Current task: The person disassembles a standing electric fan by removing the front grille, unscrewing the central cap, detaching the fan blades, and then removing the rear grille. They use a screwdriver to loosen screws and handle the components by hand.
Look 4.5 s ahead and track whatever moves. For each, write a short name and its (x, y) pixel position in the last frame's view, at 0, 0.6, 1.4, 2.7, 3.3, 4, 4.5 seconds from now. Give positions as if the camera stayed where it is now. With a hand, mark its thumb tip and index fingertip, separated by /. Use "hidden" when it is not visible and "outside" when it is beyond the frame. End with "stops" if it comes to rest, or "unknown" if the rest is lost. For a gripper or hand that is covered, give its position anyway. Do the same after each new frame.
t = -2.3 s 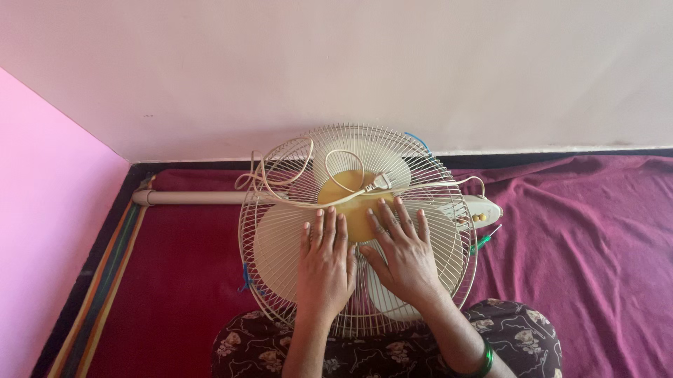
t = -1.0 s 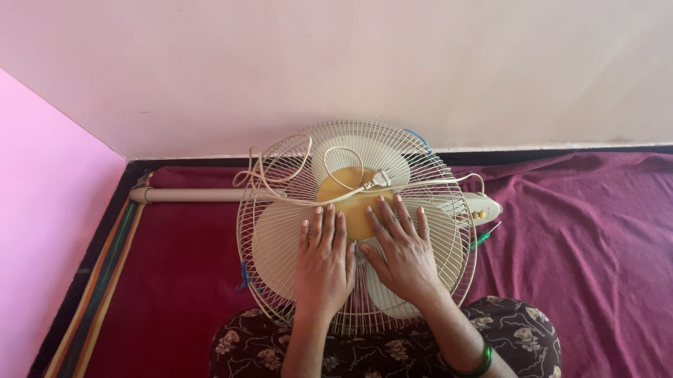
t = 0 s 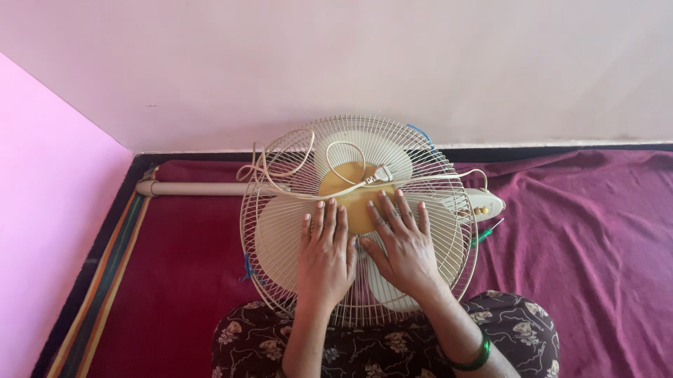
white standing fan: (361, 217) (361, 217) (361, 217) (365, 220) (368, 229) (371, 227) (373, 219)
white power cord with plug: (335, 177) (335, 177) (335, 177) (368, 155) (381, 194) (388, 193) (451, 144)
left hand: (353, 238)/(338, 206) (352, 231)/(340, 202) (353, 225)/(346, 197) (412, 343)/(417, 326) (411, 368)/(421, 352) (387, 333)/(390, 319) (371, 278)/(344, 238)
right hand: (364, 239)/(373, 202) (364, 234)/(375, 199) (367, 224)/(377, 191) (397, 161)/(397, 160) (388, 218)/(388, 202) (393, 212)/(393, 197) (502, 156)/(493, 143)

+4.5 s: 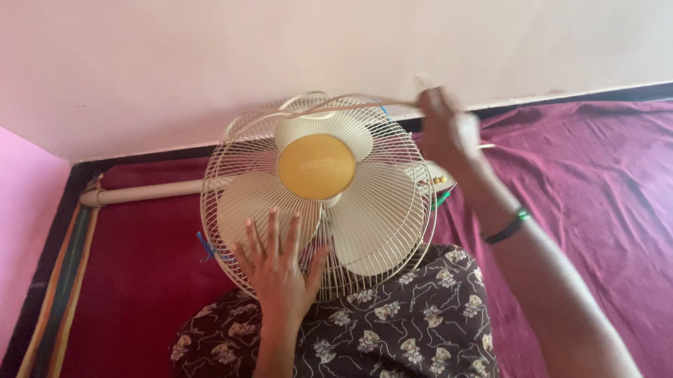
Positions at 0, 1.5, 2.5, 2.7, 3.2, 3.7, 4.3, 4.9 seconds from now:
white standing fan: (324, 193) (322, 190) (303, 189) (308, 189) stops
front wire grille with yellow center: (317, 167) (315, 166) (300, 167) stops
white power cord with plug: (379, 105) (368, 179) stops
blue plastic tie: (205, 246) (205, 246) (202, 254) (211, 261) stops
green-handled screwdriver: (445, 196) (462, 212) (441, 223) stops
left hand: (326, 247)/(296, 214) (327, 241)/(296, 213) (212, 262)/(207, 253) (214, 260)/(206, 257) (211, 260)/(197, 258) (211, 254)/(188, 250) (214, 256)/(197, 254) (211, 261)/(196, 258)
right hand: (433, 115)/(424, 103) (445, 232)/(446, 223) (190, 249)/(179, 245) (197, 247)/(195, 247) (197, 249)/(198, 246) (198, 251)/(195, 250) (201, 251)/(200, 252) (200, 248)/(203, 250)

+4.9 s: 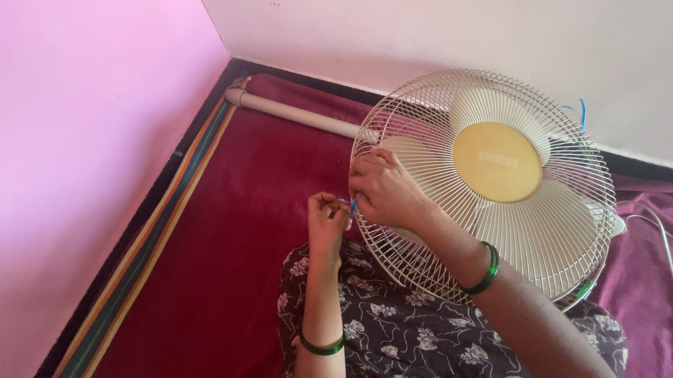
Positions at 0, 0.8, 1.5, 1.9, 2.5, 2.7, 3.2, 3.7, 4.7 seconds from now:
blue plastic tie: (349, 205) (350, 211) (345, 204) (336, 212) (323, 207) (276, 198) (385, 154) (494, 155) (625, 197)
left hand: (346, 206)/(334, 197) (344, 206)/(332, 198) (339, 206)/(322, 201) (329, 213)/(323, 208) (294, 206)/(285, 204) (263, 203)/(253, 205) (381, 161)/(378, 154) (448, 120)/(438, 110) (612, 168)/(612, 166)
right hand: (362, 194)/(361, 197) (361, 191)/(361, 196) (361, 195)/(354, 192) (359, 201)/(354, 194) (367, 201)/(342, 178) (363, 202)/(345, 183) (373, 185)/(366, 160) (528, 182)/(511, 194) (607, 214)/(581, 226)

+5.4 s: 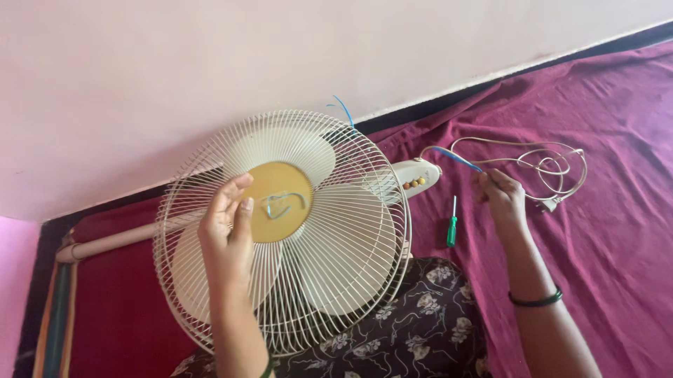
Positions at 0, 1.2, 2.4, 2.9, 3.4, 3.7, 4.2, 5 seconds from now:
white standing fan: (289, 223) (289, 223) (268, 224) (262, 227) (258, 223) (260, 225) stops
front wire grille with yellow center: (271, 202) (271, 202) (248, 210) (235, 216) (230, 214) (234, 217) (233, 218) (240, 216)
blue plastic tie: (459, 159) (454, 190) stops
blue plastic tie: (346, 111) (346, 111) (346, 111) (346, 111) (357, 149) stops
green-handled screwdriver: (452, 225) (452, 225) (452, 225) (452, 225) (452, 225) (438, 219) (455, 234) (386, 166)
left hand: (252, 197)/(248, 175) (291, 198)/(287, 196) (398, 199)/(363, 138) (375, 198)/(358, 166) (358, 138)/(355, 141) (356, 140)/(359, 141) (351, 140)/(352, 146) (346, 132)/(353, 120)
right hand: (481, 174)/(471, 178) (330, 218)/(319, 182) (362, 141)/(354, 131) (370, 172)/(363, 155) (403, 193)/(391, 178) (455, 212)/(448, 206) (452, 232)/(450, 225) (386, 170)/(378, 157)

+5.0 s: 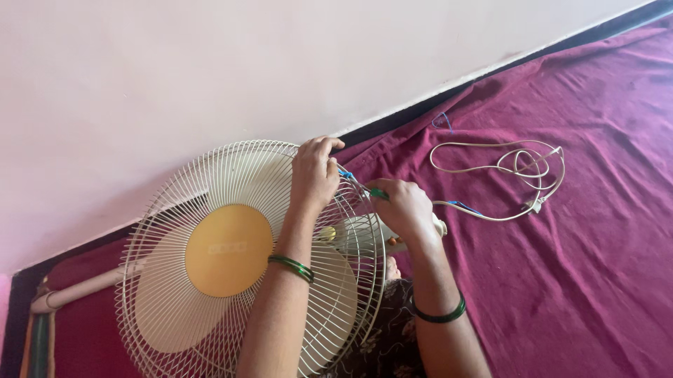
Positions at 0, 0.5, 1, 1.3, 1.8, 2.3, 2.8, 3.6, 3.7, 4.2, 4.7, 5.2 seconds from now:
blue plastic tie: (346, 175) (345, 175) (342, 173) (347, 176) (348, 178) (349, 178) (353, 180) (347, 175) (346, 174) (344, 174) (346, 166) (366, 184)
green-handled screwdriver: (375, 193) (371, 193) (372, 192) (374, 193) (379, 192) (379, 191) (377, 191) (368, 192) (367, 191) (369, 189) (377, 184) (392, 169)
left hand: (332, 159)/(338, 147) (334, 162)/(338, 145) (331, 166)/(339, 152) (338, 169)/(344, 165) (339, 172)/(341, 174) (340, 171)/(341, 176) (341, 170)/(341, 175) (338, 167)/(336, 171) (338, 167)/(336, 171) (339, 171)/(338, 168) (333, 167)/(334, 155) (341, 167)/(342, 155)
right hand: (375, 197)/(367, 183) (371, 200)/(365, 182) (373, 198)/(365, 186) (377, 199)/(368, 186) (382, 202)/(373, 183) (381, 200)/(372, 183) (381, 198)/(369, 182) (368, 195)/(362, 182) (368, 195)/(361, 182) (367, 195)/(365, 178) (375, 189)/(369, 175) (392, 176)/(392, 157)

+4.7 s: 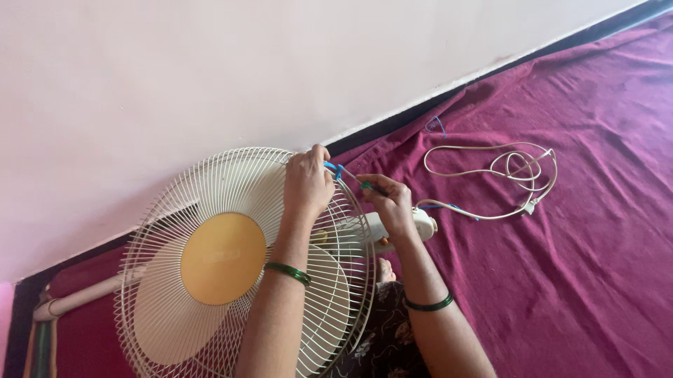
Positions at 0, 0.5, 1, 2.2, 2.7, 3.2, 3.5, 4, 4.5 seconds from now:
front wire grille with yellow center: (223, 258) (226, 254) (227, 252) (226, 253) (228, 252) (223, 251) (227, 249) (231, 256) (240, 248)
blue plastic tie: (335, 169) (354, 186) (342, 176) (350, 174) (448, 181) (424, 213) stops
green-handled screwdriver: (366, 186) (381, 172) (378, 173) (369, 170) (459, 172) (471, 194) (466, 222) stops
left hand: (323, 171)/(324, 159) (332, 170)/(332, 158) (334, 172)/(337, 161) (331, 172)/(336, 162) (337, 171)/(340, 161) (334, 172)/(337, 161) (338, 169)/(340, 155) (270, 210)/(256, 184) (144, 308)/(115, 304)
right hand: (365, 191)/(359, 177) (381, 178)/(380, 160) (365, 187)/(362, 170) (357, 172)/(356, 175) (450, 179)/(453, 176) (473, 196)/(465, 183) (444, 165)/(441, 152) (329, 215)/(335, 185) (340, 212)/(355, 184)

